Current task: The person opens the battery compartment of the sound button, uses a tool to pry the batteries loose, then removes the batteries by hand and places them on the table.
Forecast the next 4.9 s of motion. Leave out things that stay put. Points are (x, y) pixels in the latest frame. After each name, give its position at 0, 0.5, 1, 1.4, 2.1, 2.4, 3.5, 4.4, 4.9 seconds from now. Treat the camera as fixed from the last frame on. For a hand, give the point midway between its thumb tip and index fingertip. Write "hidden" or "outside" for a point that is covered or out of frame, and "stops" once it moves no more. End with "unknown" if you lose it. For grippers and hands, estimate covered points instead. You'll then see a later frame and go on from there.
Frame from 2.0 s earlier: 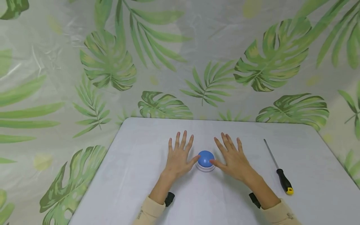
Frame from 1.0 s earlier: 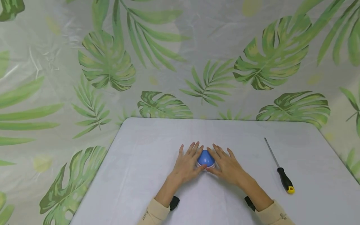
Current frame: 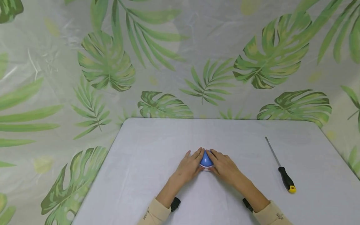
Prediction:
blue and white sound button: (206, 161) (206, 161) (208, 157) (209, 155) (208, 153) (210, 156) (208, 152) (207, 156) (207, 152)
left hand: (206, 158) (206, 158) (207, 155) (207, 155) (208, 151) (208, 150) (203, 146) (206, 155) (207, 152)
right hand: (210, 159) (209, 159) (210, 155) (212, 151) (214, 150) (217, 147) (219, 146) (218, 150) (216, 152)

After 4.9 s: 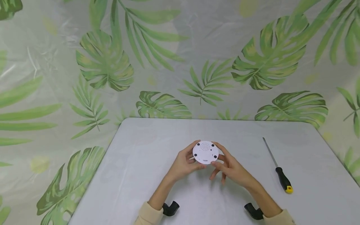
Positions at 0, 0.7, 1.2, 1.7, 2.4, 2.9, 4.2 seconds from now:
right hand: (214, 152) (210, 154) (210, 155) (208, 155) (208, 158) (210, 158) (213, 159)

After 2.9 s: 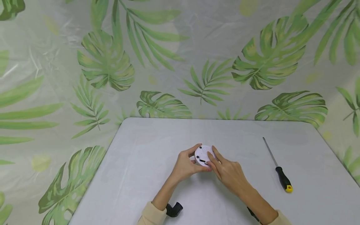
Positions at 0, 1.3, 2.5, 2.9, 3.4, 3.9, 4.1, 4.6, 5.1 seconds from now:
blue and white sound button: (204, 156) (205, 155) (205, 162) stops
white battery cover: (204, 159) (209, 156) hidden hidden (254, 139) stops
black and yellow screwdriver: (278, 169) (278, 169) (278, 169) (278, 169) (278, 169) (280, 166) (281, 165) (263, 150) (246, 157)
red battery: hidden (203, 158) (206, 164) stops
right hand: (210, 157) (213, 159) (252, 139) (256, 141) (266, 147) unknown

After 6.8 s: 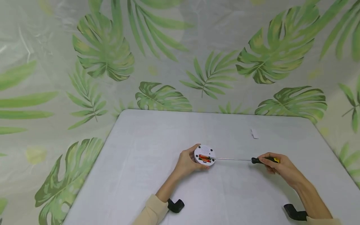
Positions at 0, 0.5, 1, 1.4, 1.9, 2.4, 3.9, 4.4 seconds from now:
black and yellow screwdriver: (254, 161) (258, 161) (256, 158) (252, 154) (253, 155) (250, 154) (254, 170) (256, 171)
right hand: (260, 159) (265, 159) (262, 156) (258, 152) (259, 153) (256, 153) (261, 169) (263, 172)

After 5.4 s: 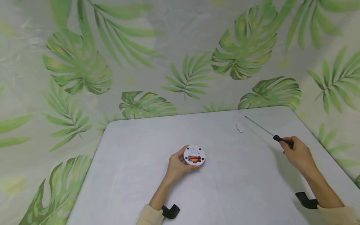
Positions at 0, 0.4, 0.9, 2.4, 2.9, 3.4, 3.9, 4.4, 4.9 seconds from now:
black and yellow screwdriver: (276, 137) (267, 145) (265, 151) stops
red battery: (195, 157) (194, 157) (194, 157) (192, 158) (193, 158) (192, 158) (192, 158) (195, 158) (208, 154)
right hand: (281, 141) (274, 149) (270, 157) (199, 155) (201, 157) (200, 158) (199, 157) (200, 158) (212, 155)

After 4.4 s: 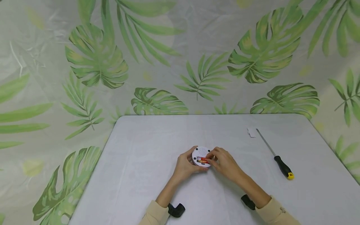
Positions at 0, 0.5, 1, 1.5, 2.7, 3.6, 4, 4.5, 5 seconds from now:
red battery: (205, 159) (219, 157) (258, 138) (285, 130) (287, 133) (287, 133) (287, 133) (287, 133) hidden
red battery: (202, 162) (203, 162) (203, 162) (202, 161) (203, 161) (201, 161) (202, 161) (214, 152) (263, 129)
right hand: (209, 160) (222, 157) (261, 140) (289, 131) (245, 130) (205, 162) (206, 161) (220, 153) (266, 130)

